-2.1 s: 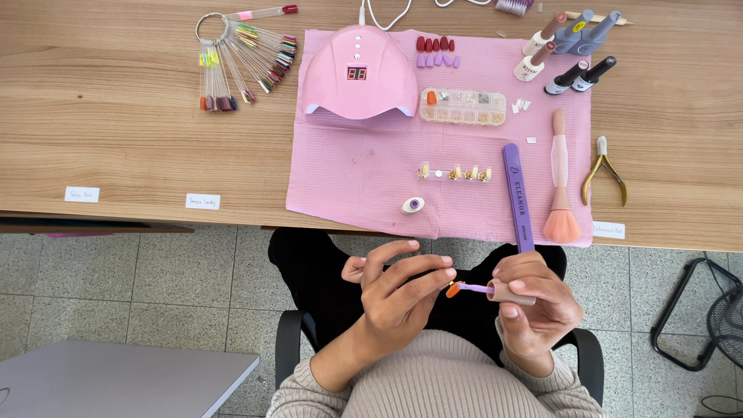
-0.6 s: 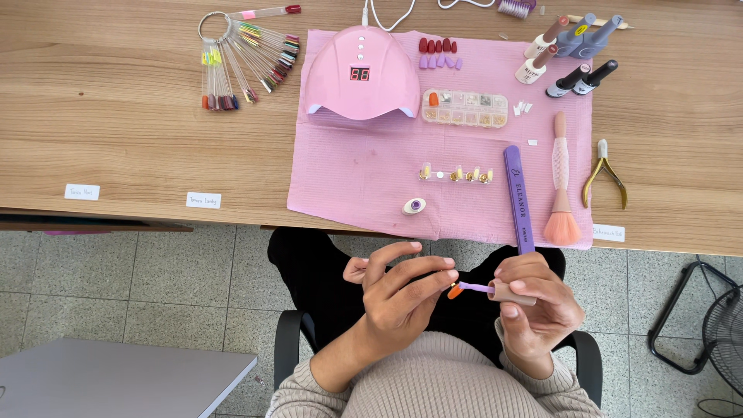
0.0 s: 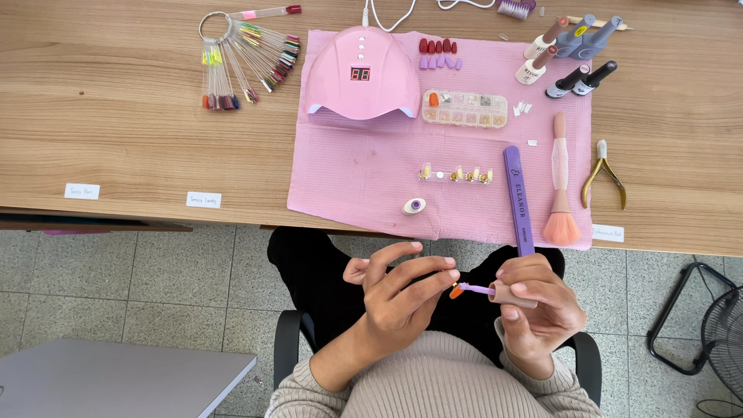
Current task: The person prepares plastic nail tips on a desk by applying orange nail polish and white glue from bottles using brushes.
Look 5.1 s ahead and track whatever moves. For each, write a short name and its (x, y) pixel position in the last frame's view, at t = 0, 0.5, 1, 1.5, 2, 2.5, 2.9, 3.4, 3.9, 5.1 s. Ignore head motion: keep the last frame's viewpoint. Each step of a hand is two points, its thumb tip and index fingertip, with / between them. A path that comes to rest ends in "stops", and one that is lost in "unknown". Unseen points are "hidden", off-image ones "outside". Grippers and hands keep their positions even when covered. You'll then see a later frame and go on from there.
nail polish cap with lilac brush: (506, 294) (511, 295) (513, 295) (537, 294) (511, 290) (507, 290) (513, 292) stops
right hand: (509, 308)/(516, 289) (512, 305)/(522, 291) (516, 306)/(524, 289) (553, 304)/(555, 286) (529, 284)/(517, 285) (526, 290)/(517, 284) (536, 294)/(522, 286) (533, 296)/(523, 287) (532, 298)/(524, 287) (536, 302)/(525, 291)

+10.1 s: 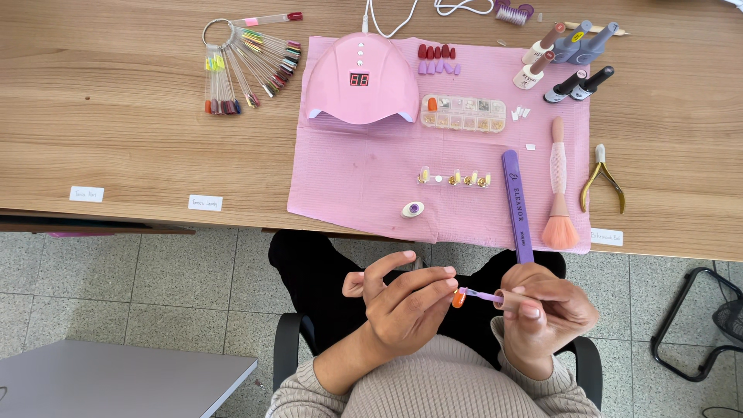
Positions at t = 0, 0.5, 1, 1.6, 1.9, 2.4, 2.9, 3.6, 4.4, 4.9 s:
nail polish cap with lilac brush: (507, 301) (504, 300) (505, 300) (508, 302) (501, 301) (501, 295) (503, 295) (513, 298) (518, 282) (505, 285)
right hand: (529, 307)/(527, 298) (527, 307)/(524, 297) (526, 307)/(525, 296) (530, 310)/(526, 298) (523, 307)/(520, 294) (523, 302)/(515, 289) (522, 295)/(510, 285) (537, 300)/(516, 289) (535, 288)/(519, 277) (512, 298)/(520, 281)

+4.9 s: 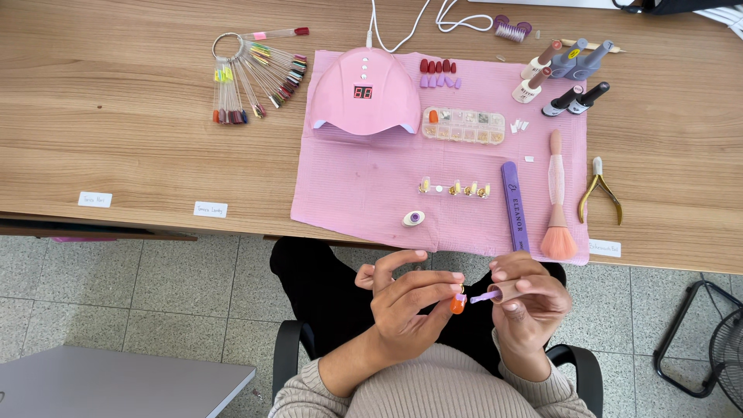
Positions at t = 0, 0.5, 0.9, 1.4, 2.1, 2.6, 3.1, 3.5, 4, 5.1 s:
nail polish cap with lilac brush: (503, 291) (499, 290) (497, 292) (497, 290) (520, 307) (506, 315) (500, 316) stops
left hand: (458, 291)/(458, 291) (458, 295)/(457, 292) (458, 294)/(457, 291) (457, 293)/(459, 293) (439, 294)/(452, 292) (431, 296)/(450, 295) (432, 296)/(449, 298) stops
right hand: (510, 305)/(517, 288) (504, 301)/(513, 287) (503, 304)/(511, 288) (502, 301)/(512, 285) (526, 320)/(531, 306) (513, 330)/(517, 313) (509, 331)/(511, 313) (511, 331)/(511, 311) (506, 331)/(509, 313) (503, 326)/(513, 314)

